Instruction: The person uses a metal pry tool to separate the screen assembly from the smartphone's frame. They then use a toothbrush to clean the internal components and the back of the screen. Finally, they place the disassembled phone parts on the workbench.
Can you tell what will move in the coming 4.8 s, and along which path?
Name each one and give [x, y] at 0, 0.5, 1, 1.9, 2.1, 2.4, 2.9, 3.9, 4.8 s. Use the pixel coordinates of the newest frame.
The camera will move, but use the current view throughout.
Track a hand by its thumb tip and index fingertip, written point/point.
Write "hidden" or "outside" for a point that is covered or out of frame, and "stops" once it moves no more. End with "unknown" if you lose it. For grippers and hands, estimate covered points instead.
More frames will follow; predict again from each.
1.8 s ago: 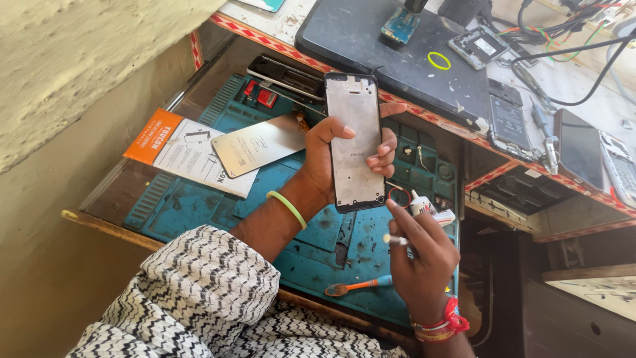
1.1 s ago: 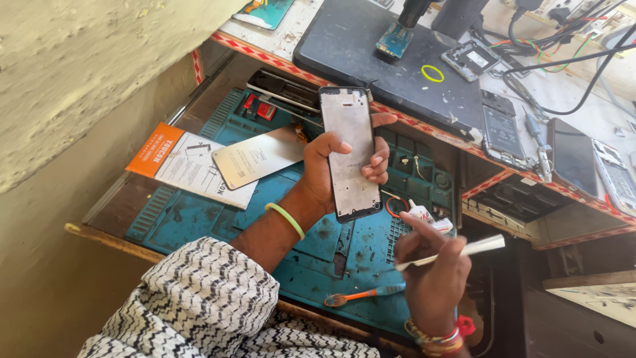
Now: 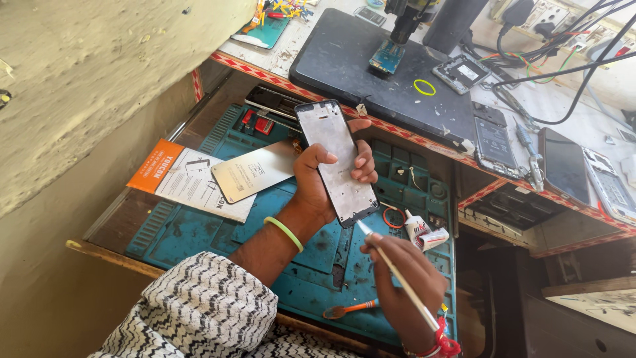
silver metal pry knife: [397, 275] [401, 285] [388, 288] [385, 283] [382, 286] [386, 283] [388, 280] [405, 279] [403, 274]
left hand: [329, 159]/[366, 123] [330, 159]/[369, 123] [334, 162]/[373, 124] [335, 161]/[375, 125] [336, 161]/[374, 124] [337, 161]/[374, 123] [339, 167]/[379, 125] [329, 161]/[379, 124] [330, 163]/[379, 125]
right hand: [373, 249]/[374, 233] [375, 252]/[381, 243] [362, 255]/[369, 250] [363, 251]/[368, 242] [358, 254]/[364, 248] [363, 251]/[368, 243] [365, 249]/[369, 243] [381, 244]/[388, 240] [378, 243]/[384, 236]

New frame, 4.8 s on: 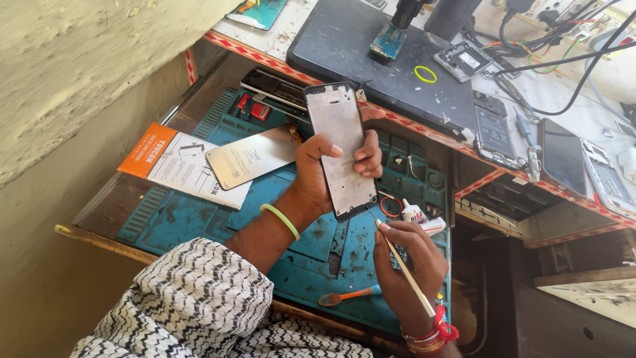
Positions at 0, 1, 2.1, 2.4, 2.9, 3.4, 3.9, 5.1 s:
smartphone frame with exposed silver plate: [341, 151] [353, 158] [355, 160] [356, 160] [357, 160] [355, 157] [349, 157] [316, 152]
silver metal pry knife: [402, 266] [431, 228] [427, 228] [427, 229] [421, 232] [421, 228] [415, 212] [405, 218]
left hand: [331, 151]/[382, 114] [338, 151]/[414, 141] [341, 157]/[412, 144] [342, 157]/[413, 144] [342, 156]/[410, 142] [346, 152]/[402, 136] [338, 151]/[392, 132] [310, 145]/[349, 109]
right hand: [377, 234]/[384, 227] [414, 224]/[401, 225] [406, 224]/[392, 226] [406, 223]/[392, 225] [399, 229]/[384, 228] [398, 223]/[384, 224] [386, 210]/[376, 215] [382, 202]/[381, 190]

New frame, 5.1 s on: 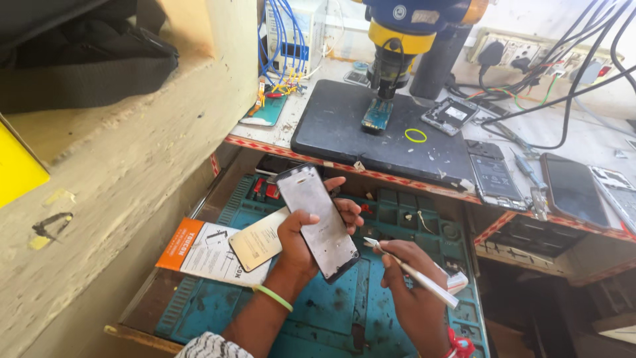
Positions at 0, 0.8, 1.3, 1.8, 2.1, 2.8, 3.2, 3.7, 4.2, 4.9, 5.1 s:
smartphone frame with exposed silver plate: [318, 223] [310, 220] [315, 223] [346, 248] [344, 247] [368, 271] [370, 282] [346, 277] [381, 242] [329, 231] [324, 228]
silver metal pry knife: [410, 271] [399, 285] [399, 286] [404, 279] [401, 281] [417, 278] [433, 268] [418, 224] [393, 244] [356, 272] [356, 272]
left hand: [311, 219]/[342, 179] [303, 220]/[324, 173] [308, 223]/[331, 178] [341, 250]/[369, 206] [337, 245]/[363, 206] [360, 270]/[382, 241] [366, 284]/[401, 295] [343, 246]/[405, 278] [348, 215]/[408, 254] [299, 197]/[348, 191] [294, 192]/[347, 190]
right hand: [386, 258]/[384, 246] [379, 268]/[378, 252] [377, 264]/[377, 251] [382, 259]/[384, 244] [379, 261]/[381, 248] [395, 254]/[398, 239] [409, 248]/[407, 237] [403, 246]/[405, 253] [435, 237]/[426, 228] [418, 335]/[415, 328] [421, 329]/[418, 325]

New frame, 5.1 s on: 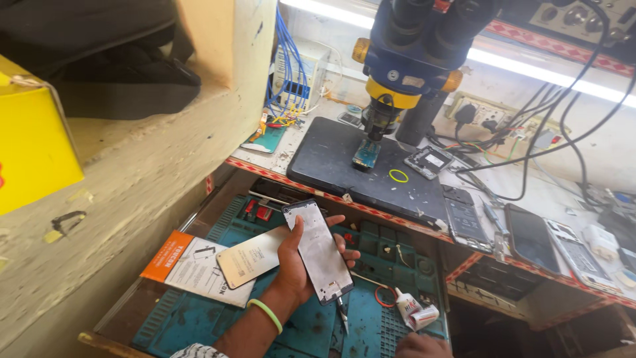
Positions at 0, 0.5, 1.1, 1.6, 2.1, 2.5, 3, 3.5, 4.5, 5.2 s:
smartphone frame with exposed silver plate: [318, 251] [306, 242] [294, 239] [297, 237] [300, 237] [303, 233] [293, 233] [297, 235] [309, 240] [300, 233]
orange and blue toothbrush: hidden [354, 286] [356, 283] [348, 286] [336, 287] [336, 292] [353, 276] [353, 275] [346, 271] [360, 278]
left hand: [294, 214]/[342, 217] [285, 208]/[330, 211] [270, 205]/[312, 206] [268, 204]/[318, 203] [272, 204]/[324, 205] [273, 201]/[325, 203] [268, 202]/[317, 203] [268, 203]/[320, 204] [289, 206]/[331, 210] [277, 202]/[320, 204]
right hand: outside/[396, 356] [369, 285]/[373, 287] [379, 290]/[372, 275] [365, 288]/[364, 282] [359, 290]/[354, 282] [366, 296]/[352, 289] [375, 284]/[371, 272] [376, 285]/[367, 270] [366, 290]/[359, 270] [372, 280]/[372, 277]

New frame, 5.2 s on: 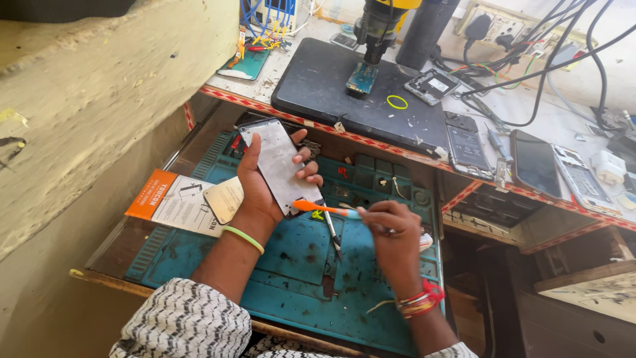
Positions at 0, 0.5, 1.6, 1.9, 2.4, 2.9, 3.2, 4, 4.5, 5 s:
smartphone frame with exposed silver plate: [281, 166] [282, 167] [265, 165] [260, 168] [254, 169] [256, 171] [258, 171] [260, 175] [264, 177] [267, 176]
orange and blue toothbrush: [348, 213] [332, 220] [322, 214] [321, 217] [339, 237] stops
black-screen smartphone: [536, 165] [536, 165] [536, 165] [536, 165] [536, 165] [527, 157] [539, 178] [460, 278] hidden hidden
left hand: [252, 132]/[303, 134] [251, 132]/[303, 132] [238, 145]/[270, 134] [227, 144]/[265, 137] [228, 142]/[262, 138] [231, 143]/[262, 141] [233, 144]/[263, 142] [239, 148]/[266, 148] [243, 150]/[272, 149] [246, 148]/[274, 150]
right hand: [361, 215]/[360, 211] [352, 224]/[349, 219] [340, 240]/[337, 220] [340, 243]/[334, 224] [411, 206]/[414, 195] [500, 166]/[540, 170] [517, 187]/[548, 192] [450, 278]/[460, 274] [422, 253]/[434, 250] [433, 244]/[444, 239]

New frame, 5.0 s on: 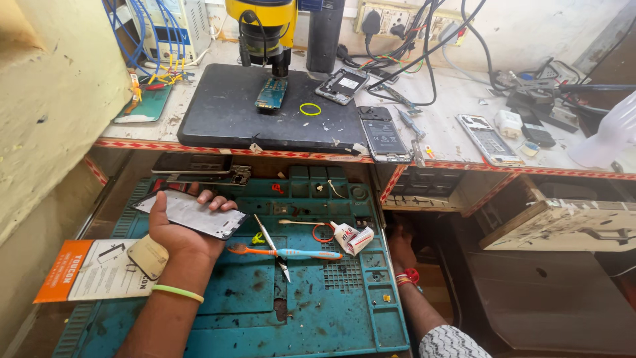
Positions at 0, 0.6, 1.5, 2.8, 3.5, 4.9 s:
smartphone frame with exposed silver plate: [191, 214] [190, 214] [188, 212] [194, 210] [198, 208] [211, 220]
orange and blue toothbrush: [285, 253] [285, 253] [285, 253] [285, 258] [292, 243] [299, 254]
black-screen smartphone: hidden hidden [485, 232] [437, 145] stops
left hand: [158, 192]/[192, 185] [156, 192]/[190, 185] [157, 188]/[185, 186] [164, 189]/[212, 166] [174, 190]/[211, 170] [188, 215]/[232, 172]
right hand: [387, 233]/[396, 225] [391, 230]/[395, 229] [458, 234]/[500, 211] [252, 276]/[251, 258] [274, 256]/[245, 243] [252, 272]/[267, 271]

